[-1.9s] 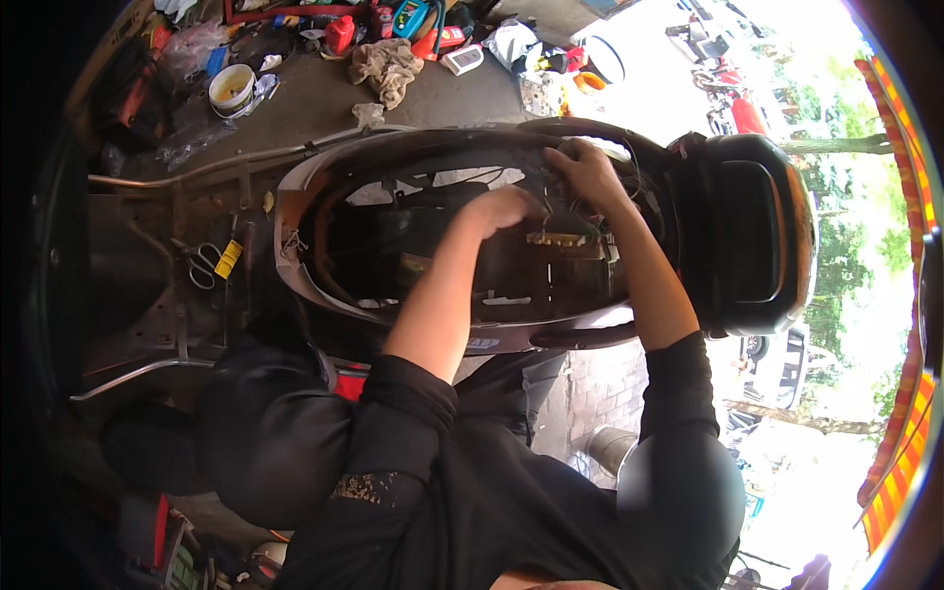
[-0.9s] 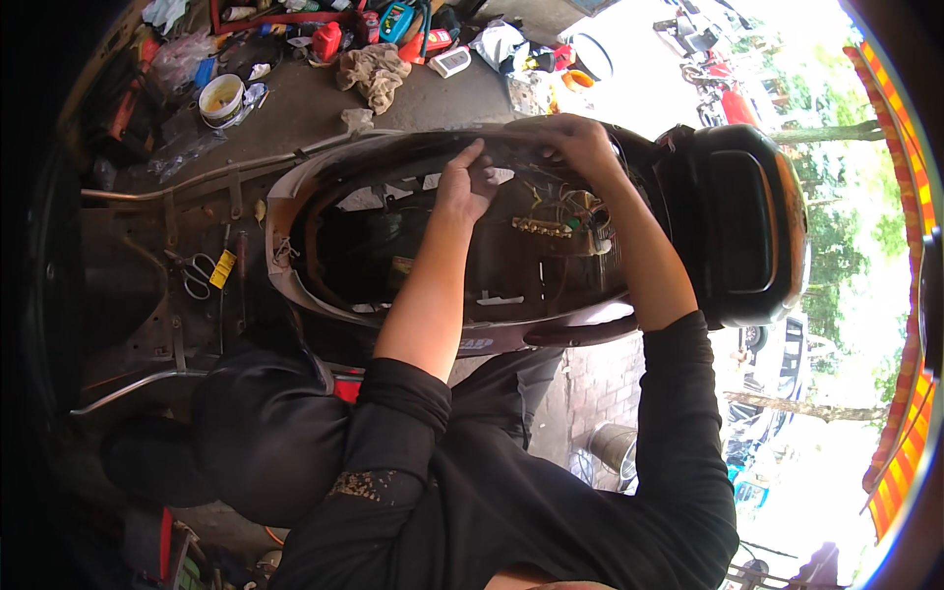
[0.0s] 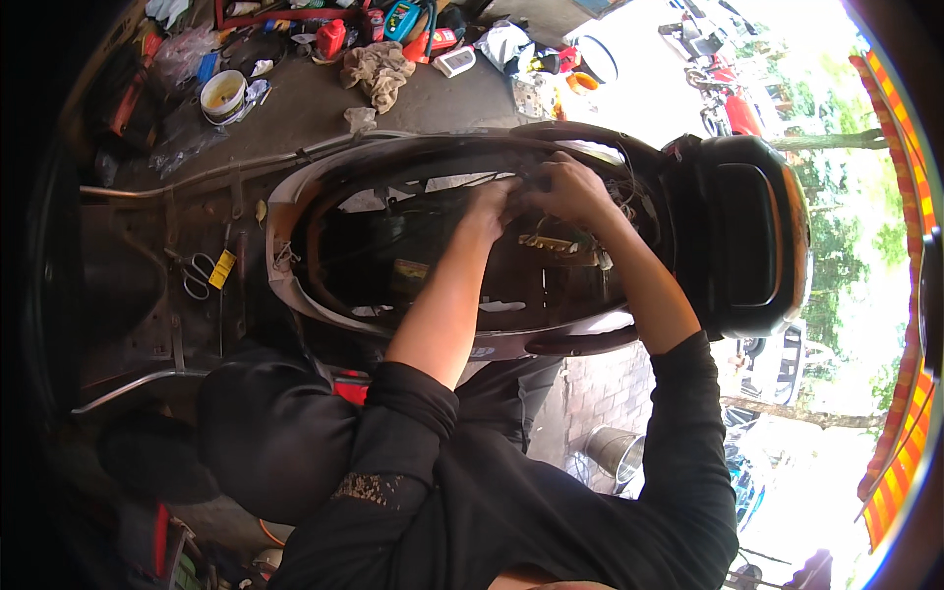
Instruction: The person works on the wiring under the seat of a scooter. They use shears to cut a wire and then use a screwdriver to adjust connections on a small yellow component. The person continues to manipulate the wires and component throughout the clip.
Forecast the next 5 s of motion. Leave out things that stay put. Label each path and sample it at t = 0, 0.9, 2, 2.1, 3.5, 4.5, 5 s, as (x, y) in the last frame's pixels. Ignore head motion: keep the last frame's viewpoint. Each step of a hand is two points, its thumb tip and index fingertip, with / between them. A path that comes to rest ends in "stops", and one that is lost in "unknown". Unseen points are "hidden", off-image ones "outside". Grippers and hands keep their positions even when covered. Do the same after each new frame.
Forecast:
right hand: (527, 201)/(534, 174) (544, 184)/(545, 169) (534, 188)/(535, 173) (538, 186)/(526, 167) (527, 176)/(535, 167) (524, 170)/(535, 163) (519, 189)/(526, 168)

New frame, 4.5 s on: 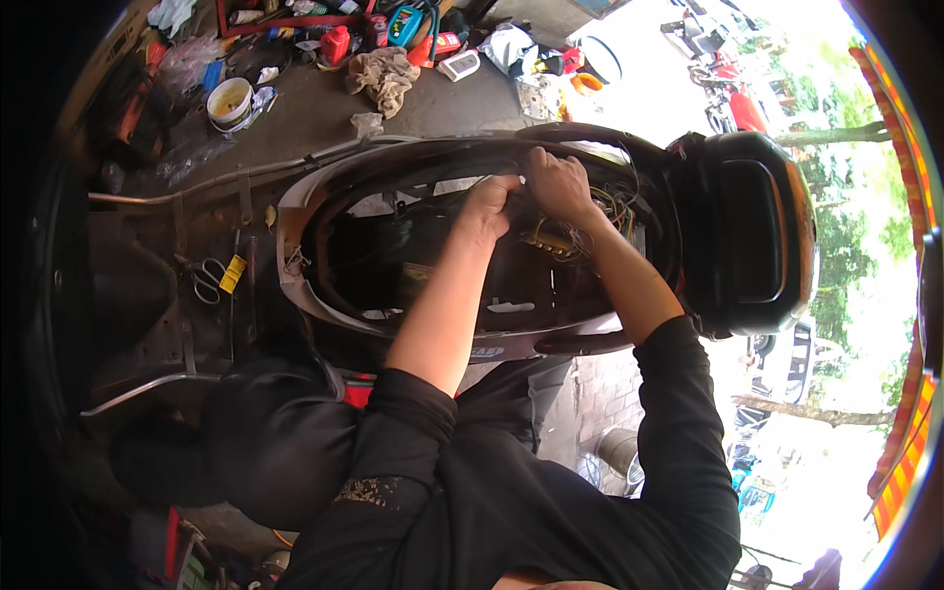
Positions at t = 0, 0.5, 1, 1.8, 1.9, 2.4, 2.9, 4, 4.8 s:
wire bundle with yellow terminal block: (540, 232) (540, 233) (542, 234) (542, 235) (543, 235) (541, 234) (542, 234) (541, 212) (536, 207)
left hand: (520, 182)/(527, 172) (516, 172)/(510, 176) (517, 182)/(512, 182) (518, 180)/(510, 184) (517, 178)/(511, 182) (505, 178)/(513, 176) (503, 173)/(509, 170) (463, 174)/(468, 175) (495, 160)/(484, 169)
right hand: (529, 171)/(539, 164) (524, 190)/(531, 169) (530, 187)/(525, 178) (512, 169)/(519, 162) (506, 165)/(509, 158) (504, 169)/(511, 163) (512, 204)/(528, 171) (548, 159)/(552, 155) (540, 158)/(543, 156)

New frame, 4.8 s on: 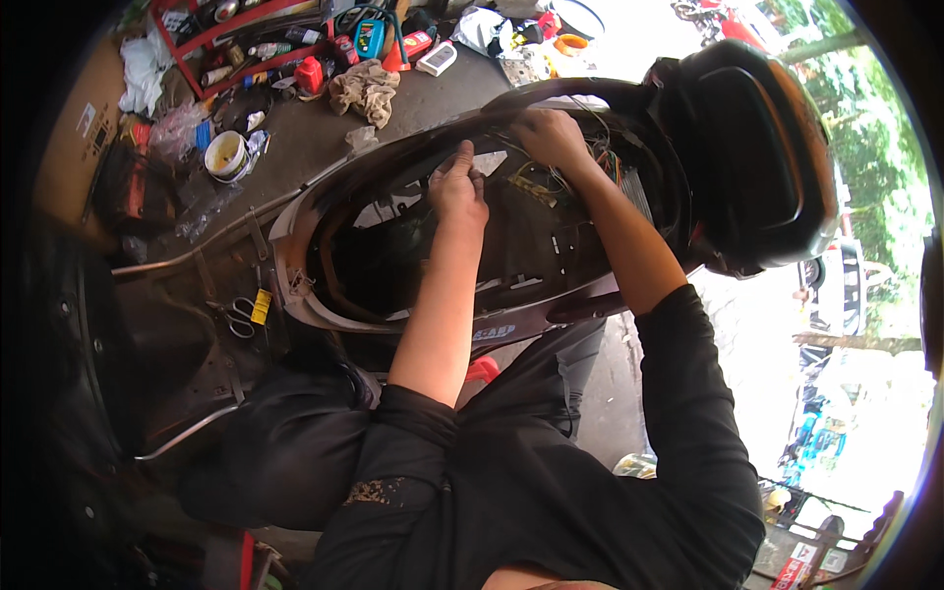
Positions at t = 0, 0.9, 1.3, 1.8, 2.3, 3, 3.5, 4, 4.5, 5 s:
wire bundle with yellow terminal block: (524, 177) (518, 180) (524, 180) (518, 180) (520, 182) (520, 188) (520, 184) (518, 195) stops
left hand: (467, 142)/(460, 153) (480, 148)/(481, 155) (499, 133)/(505, 132) (485, 149)/(489, 147) (482, 136)/(484, 132) (486, 160)/(489, 159) (471, 155)/(476, 153) (478, 154)/(482, 153) (476, 165)/(467, 164) (476, 157)/(479, 154)
right hand: (514, 128)/(519, 125) (508, 126)/(513, 123) (514, 127)/(519, 125) (519, 121)/(526, 120) (514, 121)/(521, 120) (516, 131)/(521, 127) (512, 126)/(518, 123) (503, 144)/(493, 133) (500, 158)/(498, 152) (498, 150)/(490, 142)

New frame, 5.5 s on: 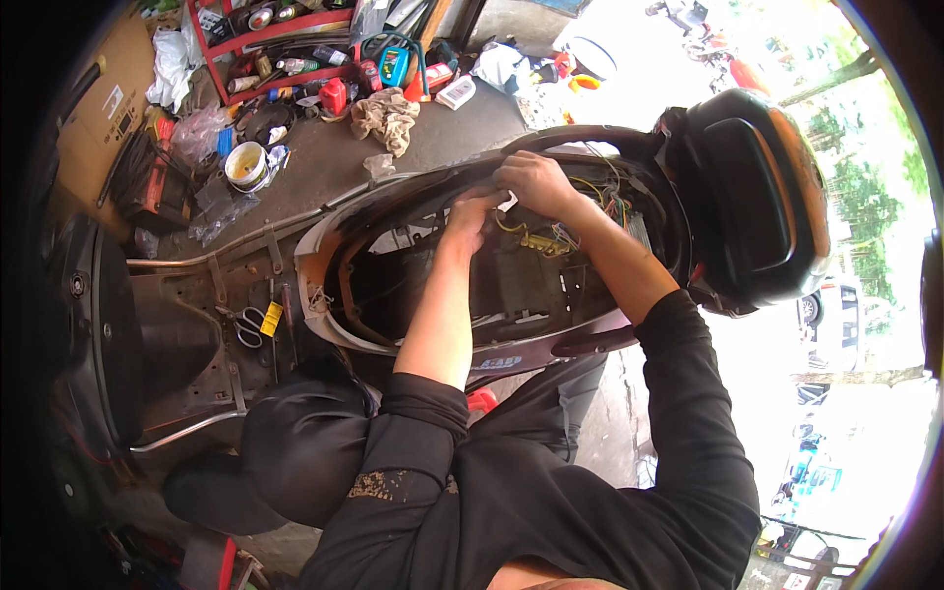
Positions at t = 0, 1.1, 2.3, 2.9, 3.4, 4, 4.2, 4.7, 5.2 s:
left hand: (501, 189)/(502, 192) (500, 222)/(497, 224) (511, 206)/(512, 204) (485, 197)/(499, 193) (514, 213)/(512, 214) (516, 217)/(512, 219) (499, 204)/(496, 212) (506, 205)/(507, 213) (494, 196)/(498, 203)
right hand: (507, 187)/(501, 179) (517, 224)/(526, 221) (493, 215)/(503, 207) (509, 219)/(512, 211) (529, 214)/(531, 212) (516, 210)/(525, 212) (525, 210)/(525, 206) (492, 216)/(502, 215) (488, 206)/(502, 203)

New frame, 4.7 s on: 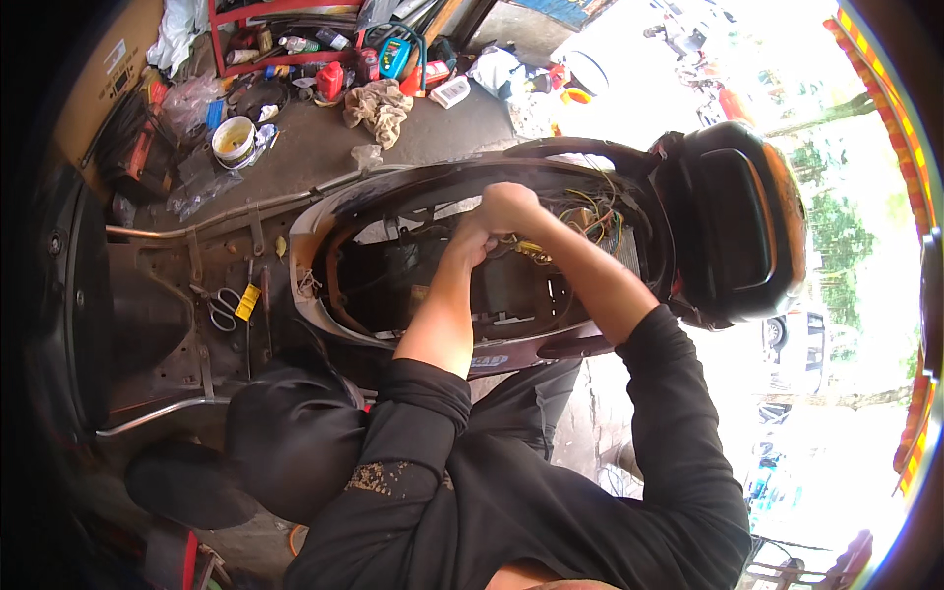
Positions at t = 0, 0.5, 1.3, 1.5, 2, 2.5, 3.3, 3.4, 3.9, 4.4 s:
left hand: (499, 206)/(500, 214) (490, 196)/(492, 203) (509, 213)/(509, 211) (512, 226)/(519, 225) (492, 199)/(496, 198) (501, 202)/(502, 205) (506, 198)/(503, 207) (503, 198)/(501, 207) (502, 200)/(510, 199) (507, 194)/(512, 201)
right hand: (487, 215)/(496, 215) (485, 205)/(497, 204) (524, 213)/(524, 206) (524, 211)/(519, 199) (520, 198)/(523, 186) (522, 200)/(525, 186) (572, 184)/(557, 174) (608, 180)/(596, 168) (585, 162)/(566, 149) (470, 111)/(466, 96)

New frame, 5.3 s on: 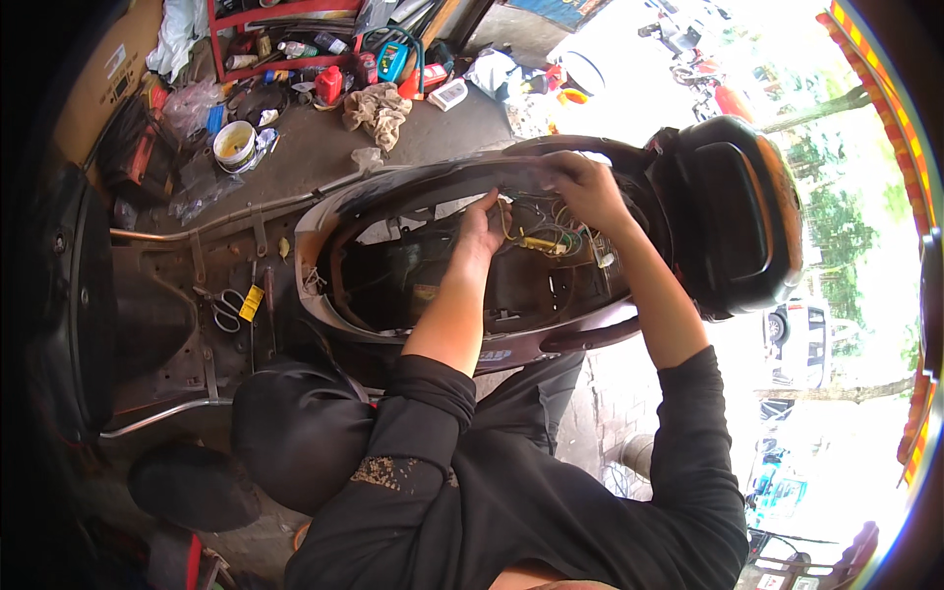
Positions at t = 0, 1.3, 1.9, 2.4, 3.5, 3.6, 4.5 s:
metal shears: (223, 305) (223, 305) (213, 314) (209, 292) (618, 156) (615, 150) (585, 196)
left hand: (492, 186)/(497, 196) (459, 157)/(473, 157) (227, 301)/(211, 308) (213, 295)/(199, 312) (641, 218)/(615, 156) (630, 210)/(604, 152) (491, 190)/(497, 189)
right hand: (557, 174)/(542, 162) (608, 276)/(600, 268) (623, 305)/(611, 299) (628, 311)/(618, 304) (646, 223)/(618, 192) (638, 219)/(612, 189) (557, 200)/(590, 214)

